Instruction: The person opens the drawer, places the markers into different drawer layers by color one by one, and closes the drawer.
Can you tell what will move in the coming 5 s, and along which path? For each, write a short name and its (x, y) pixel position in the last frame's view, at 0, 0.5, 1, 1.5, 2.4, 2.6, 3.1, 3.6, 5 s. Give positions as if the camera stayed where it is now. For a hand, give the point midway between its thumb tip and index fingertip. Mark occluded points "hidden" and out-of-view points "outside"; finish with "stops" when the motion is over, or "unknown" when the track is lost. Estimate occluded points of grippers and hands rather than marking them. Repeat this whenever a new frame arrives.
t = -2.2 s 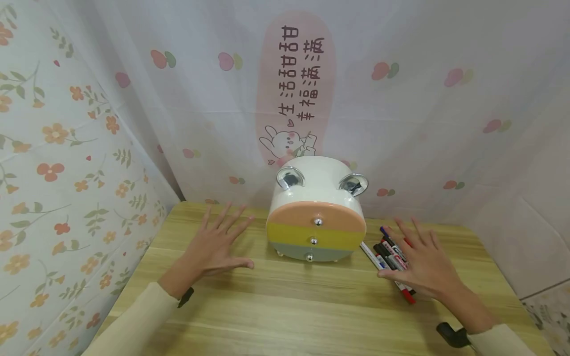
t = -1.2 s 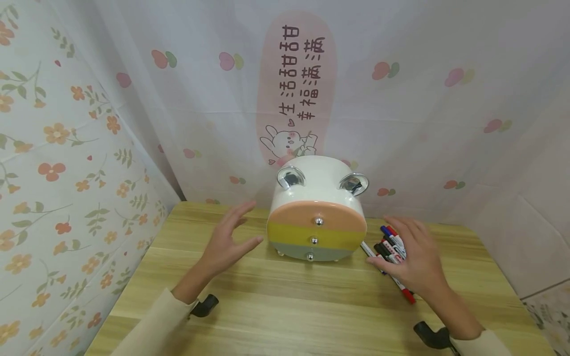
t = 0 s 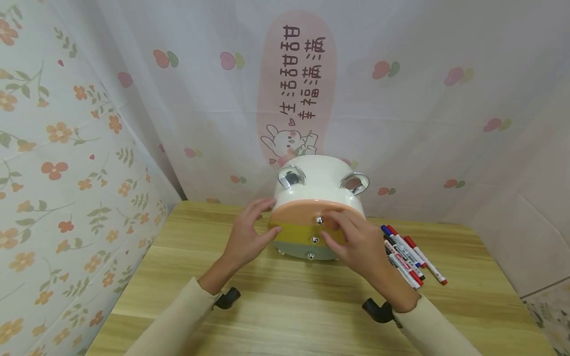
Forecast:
orange drawer with silver knob: (318, 216) (318, 215) (318, 216) (319, 217) (320, 223) (320, 226) (320, 234) (321, 239) (320, 240)
right hand: (326, 224) (322, 223) (323, 223) (325, 225) (326, 235) (326, 239) (328, 249) (329, 260) (373, 261)

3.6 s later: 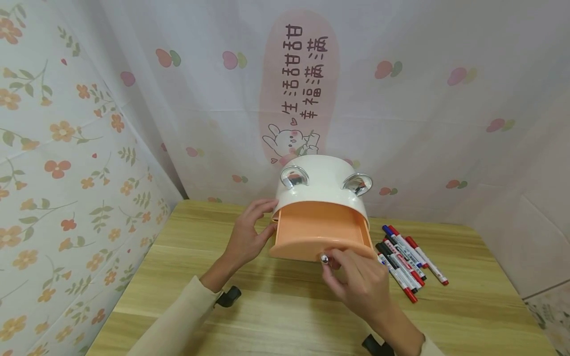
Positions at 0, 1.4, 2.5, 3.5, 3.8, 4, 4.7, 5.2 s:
right hand: (331, 259) (374, 261) (391, 248) (406, 288) (407, 291) (407, 292) (406, 292) (411, 285)

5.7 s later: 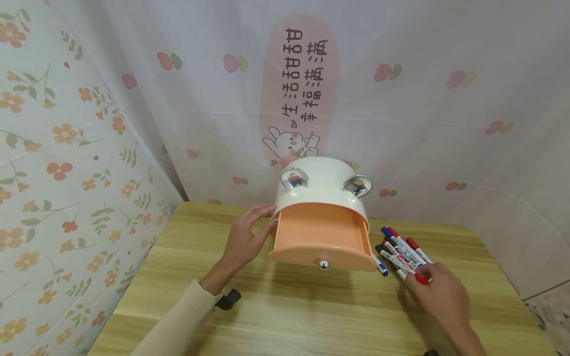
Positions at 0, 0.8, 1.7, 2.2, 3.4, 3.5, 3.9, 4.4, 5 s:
white marker with red cap: (403, 267) (406, 255) (413, 238) (402, 233) (343, 215) (339, 214) (326, 213) (316, 216) (310, 222)
right hand: (418, 278) (422, 265) (433, 249) (420, 244) (359, 218) (355, 217) (342, 216) (333, 217) (331, 228)

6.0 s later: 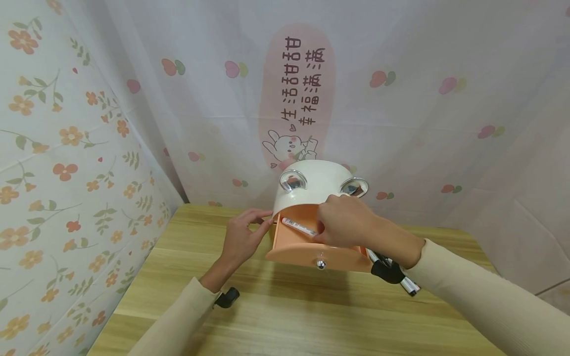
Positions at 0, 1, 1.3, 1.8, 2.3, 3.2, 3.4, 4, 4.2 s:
right hand: (322, 241) (322, 243) (324, 242) (328, 233) (358, 224) (402, 251) (408, 260) (418, 277) (418, 279)

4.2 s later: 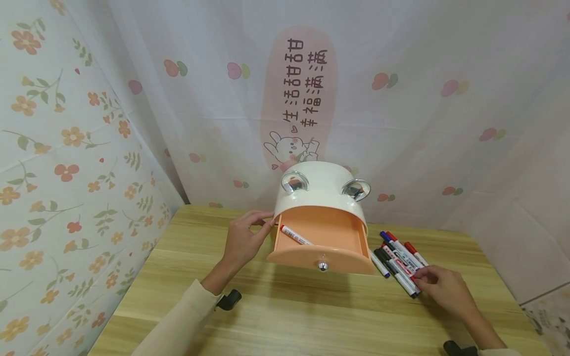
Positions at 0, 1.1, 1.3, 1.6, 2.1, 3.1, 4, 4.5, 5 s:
red-capped marker with red label: (403, 267) (401, 266) (400, 265) (401, 265) (406, 261) (405, 249) (414, 234) (412, 232) (398, 233)
right hand: (419, 281) (416, 285) (417, 284) (418, 282) (422, 276) (424, 261) (436, 245) (436, 244) (422, 243)

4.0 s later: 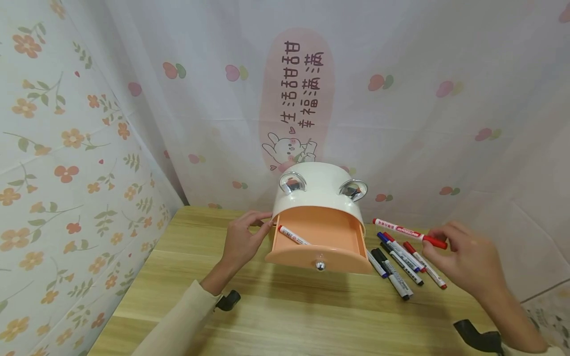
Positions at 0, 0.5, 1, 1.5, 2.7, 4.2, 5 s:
red-capped marker with red label: (410, 233) (407, 231) (393, 231) (365, 226) (321, 214) (308, 226) (308, 227)
right hand: (432, 245) (432, 243) (417, 242) (388, 231) (337, 214) (328, 237) (328, 241)

